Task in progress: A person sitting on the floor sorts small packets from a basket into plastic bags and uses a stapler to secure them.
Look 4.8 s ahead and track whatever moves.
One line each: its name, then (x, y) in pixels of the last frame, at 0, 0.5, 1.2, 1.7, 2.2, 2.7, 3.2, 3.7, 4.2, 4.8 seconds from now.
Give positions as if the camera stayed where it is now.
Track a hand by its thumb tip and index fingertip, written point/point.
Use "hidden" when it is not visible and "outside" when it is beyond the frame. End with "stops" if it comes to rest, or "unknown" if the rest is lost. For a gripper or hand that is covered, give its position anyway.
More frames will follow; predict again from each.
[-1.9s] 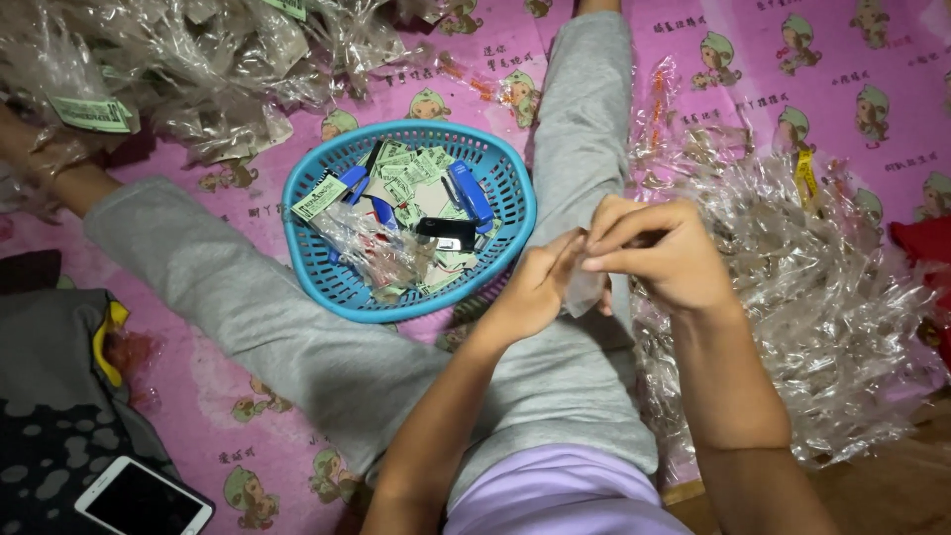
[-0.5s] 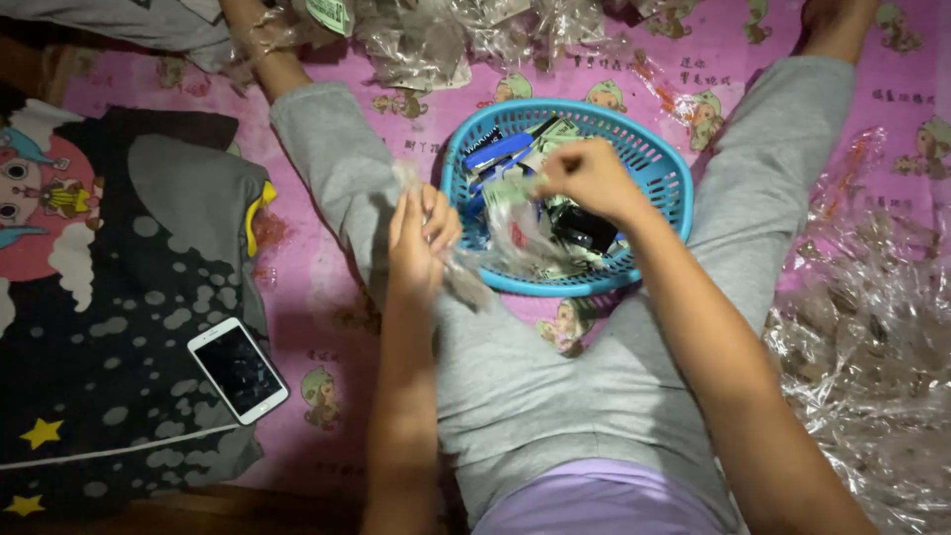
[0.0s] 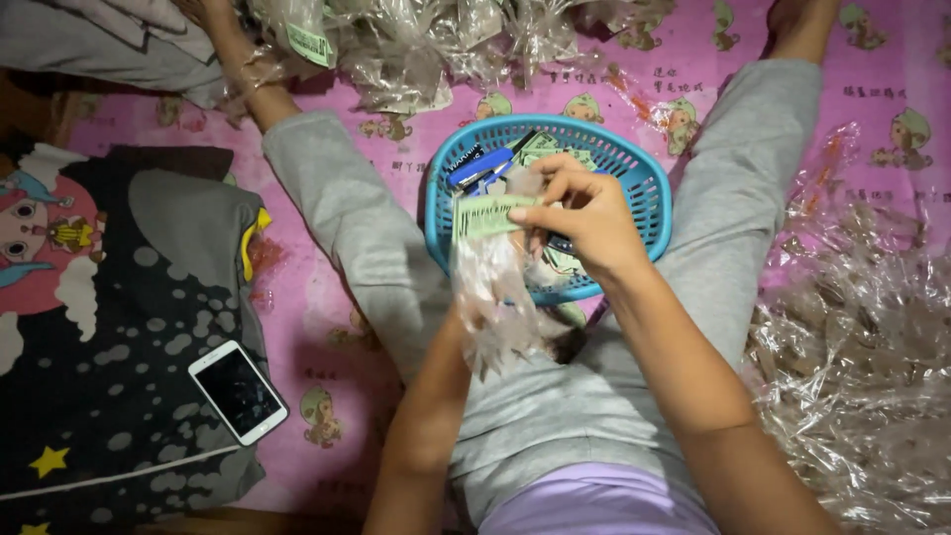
clear packet bunch with green label: (493, 275) (496, 258) (533, 236) (556, 236) (569, 241) (583, 227) (580, 247) (586, 250) (595, 260) (406, 9)
blue stapler: (610, 208) (610, 208) (610, 208) (640, 165) (634, 196) (674, 207) (644, 194) (643, 204) (630, 191) (618, 190)
left hand: (466, 199)/(493, 212) (469, 205)/(500, 205) (555, 226)/(541, 225) (566, 242)/(562, 239) (571, 244)/(565, 252) (563, 231)/(569, 230) (593, 244)/(580, 259) (584, 257)/(578, 271) (599, 255)/(588, 248) (422, 3)/(384, 8)
right hand: (514, 216)/(539, 217) (524, 202)/(554, 171) (585, 164)/(596, 153) (603, 185)/(640, 143) (676, 154)/(617, 172) (719, 188)/(687, 175) (683, 147)/(622, 175) (661, 172)/(617, 194) (609, 171)/(616, 185) (599, 192)/(615, 184)

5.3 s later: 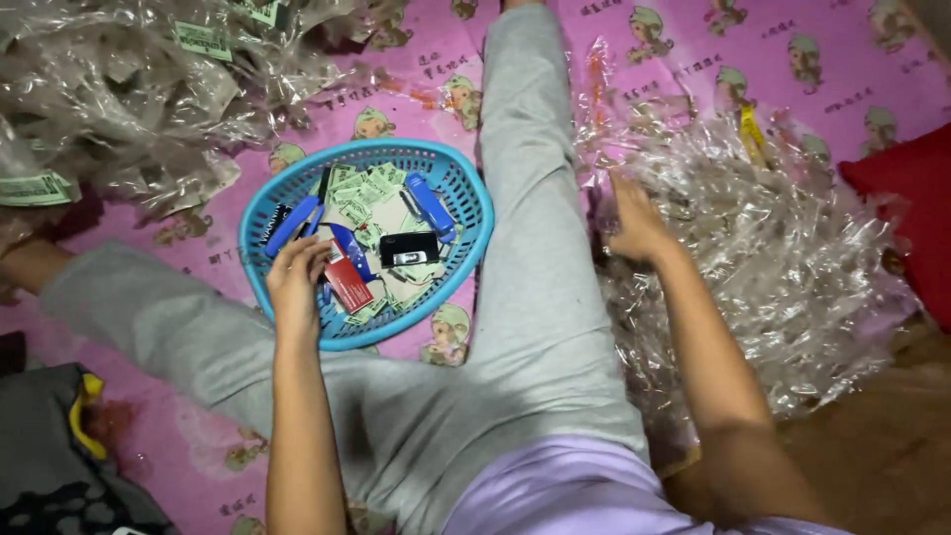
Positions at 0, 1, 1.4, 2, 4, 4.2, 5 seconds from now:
bunch of clear plastic packets: hidden (810, 160) (642, 199) (623, 251) (572, 266) (566, 266) (563, 268)
left hand: (313, 247)/(315, 236) (441, 259)/(448, 246) (663, 291)/(646, 213) (637, 294)/(635, 259) (590, 264)/(604, 276) (584, 258)/(600, 232) (570, 243)/(598, 225)
right hand: (604, 241)/(611, 171) (791, 161)/(783, 168) (635, 199)/(618, 219) (671, 207)/(664, 193) unknown

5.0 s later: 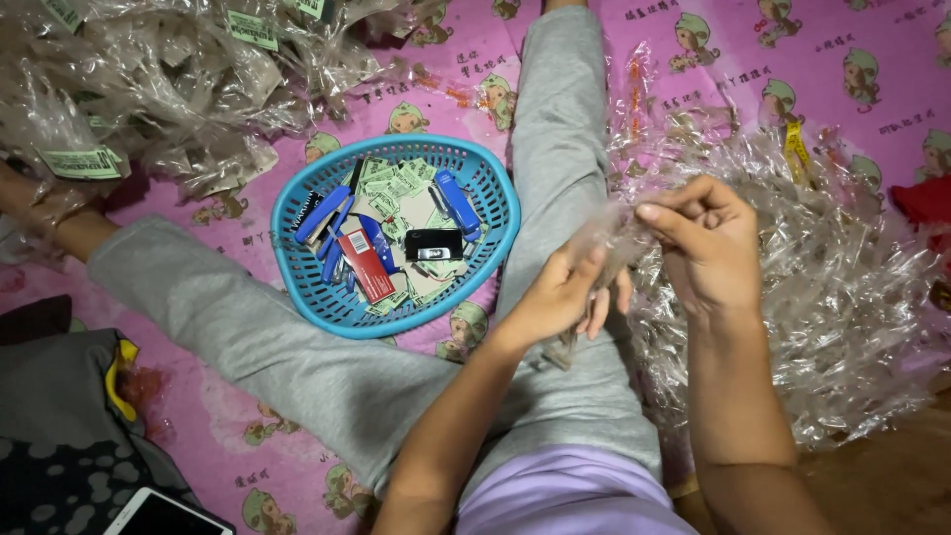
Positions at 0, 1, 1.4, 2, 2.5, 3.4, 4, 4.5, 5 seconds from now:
bunch of clear plastic packets: (590, 267) (555, 268) (554, 268) (577, 262) (580, 263) (567, 280) (521, 299) (449, 282) (320, 298)
left hand: (599, 242)/(630, 226) (542, 208)/(559, 224) (538, 199)/(579, 223) (587, 228)/(614, 231) (580, 234)/(606, 224) (507, 219)/(583, 237) (502, 237)/(534, 240) (451, 244)/(487, 275) (263, 272)/(293, 295)
right hand: (644, 208)/(673, 196) (781, 281)/(733, 276) (568, 315)/(572, 289) (609, 189)/(632, 167) (614, 189)/(642, 172) (614, 272)/(627, 251) (508, 267)/(520, 219) (449, 236)/(452, 229) (401, 196)/(394, 189)

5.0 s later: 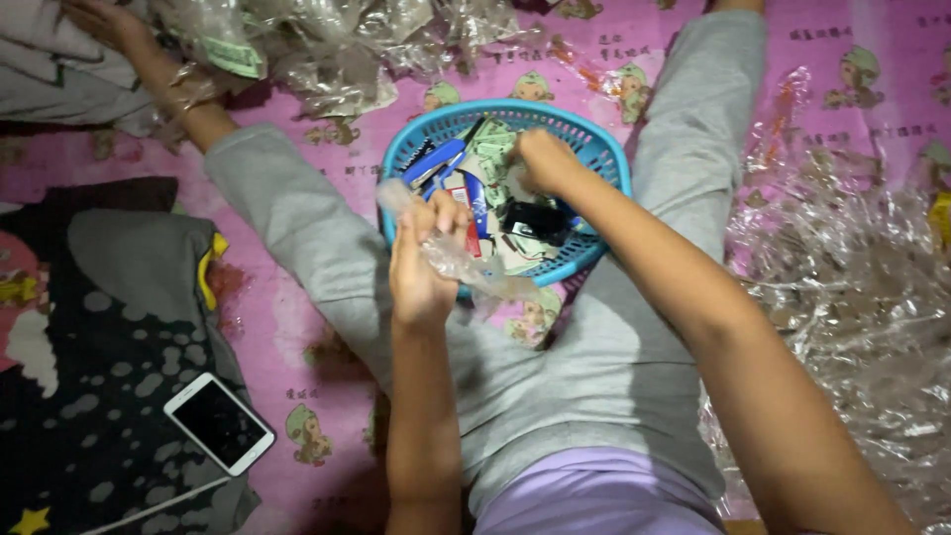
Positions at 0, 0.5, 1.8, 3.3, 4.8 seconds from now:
bunch of clear plastic packets: (449, 253) (441, 279) (500, 252) (485, 254) (526, 245)
green paper label: hidden hidden (554, 249) (446, 193) hidden
left hand: (406, 213)/(423, 242) (385, 225)/(388, 253) (480, 214)/(507, 239) (448, 209)/(459, 216) (547, 235)/(550, 242)
right hand: (512, 170)/(507, 162) (513, 188)/(515, 170) (542, 271)/(552, 211) (552, 184)/(582, 167) (593, 110)/(571, 146)

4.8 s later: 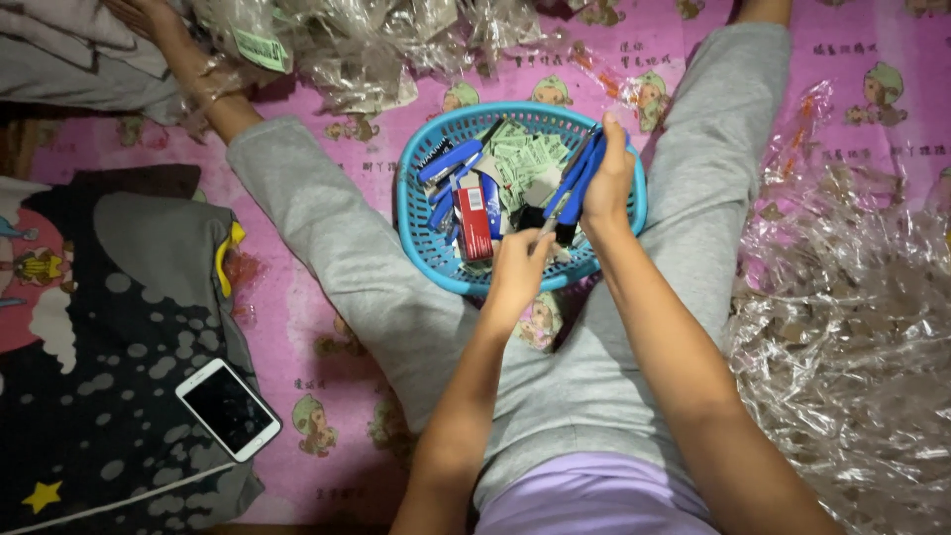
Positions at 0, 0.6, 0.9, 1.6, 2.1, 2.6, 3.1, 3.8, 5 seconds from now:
small black stapler: (535, 220) (536, 222) (557, 167) (546, 179) (546, 202) (540, 213) (531, 225) stops
bunch of clear plastic packets: (538, 245) (489, 232) (496, 232) (503, 237) (507, 238) (488, 237) (458, 218) (484, 223) (509, 245)
green paper label: hidden (481, 183) (504, 192) (514, 199) (518, 205) (488, 200) (464, 196) (496, 200) (527, 213)
left hand: (559, 236)/(561, 243) (468, 203)/(453, 191) (485, 210)/(490, 217) (504, 211)/(506, 213) (515, 218)/(516, 219) (499, 227)/(487, 215) (452, 215)/(448, 214) (464, 220)/(458, 215) (737, 342)/(754, 350)
right hand: (610, 114)/(587, 149) (540, 221)/(544, 195) (562, 181)/(561, 135) (560, 195)/(544, 158) (543, 214)/(541, 181) (534, 179)/(538, 199) (687, 285)/(676, 254) (799, 339)/(794, 324) outside

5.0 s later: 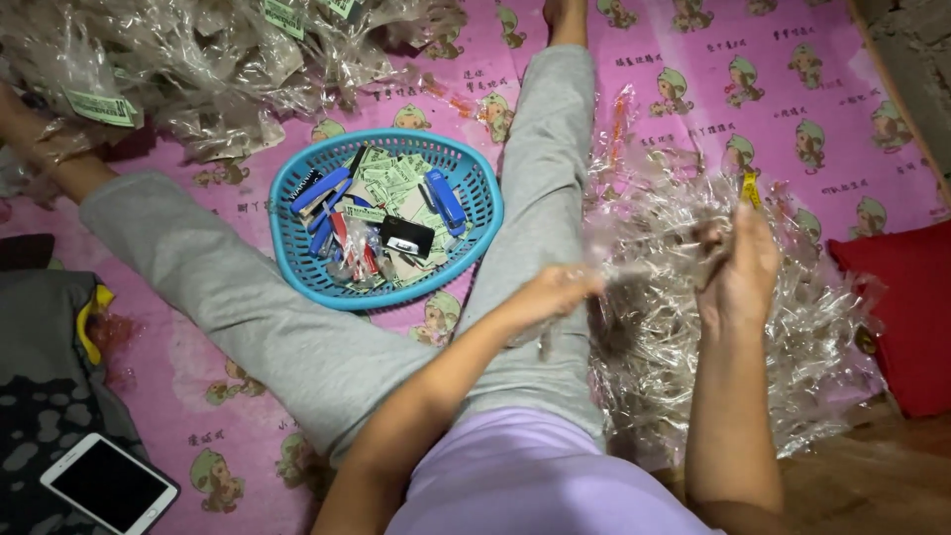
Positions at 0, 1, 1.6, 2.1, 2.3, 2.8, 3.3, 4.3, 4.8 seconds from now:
bunch of clear plastic packets: (594, 275) (533, 265) (544, 274) (550, 267) (538, 260) (552, 262) (543, 245) (572, 243) (572, 268)
left hand: (585, 293)/(601, 297) (557, 241)/(564, 252) (568, 254)/(581, 265) (561, 239)/(574, 247) (555, 236)/(557, 247) (578, 252)/(577, 246) (578, 258)/(563, 245) (555, 256)/(579, 259) (517, 232)/(555, 240)
right hand: (745, 210)/(738, 218) (613, 246)/(605, 236) (575, 256)/(597, 256) (607, 214)/(628, 214) (573, 259)/(600, 254) (592, 243)/(617, 249) (576, 240)/(598, 243) (589, 237)/(612, 230) (596, 232)/(619, 203)

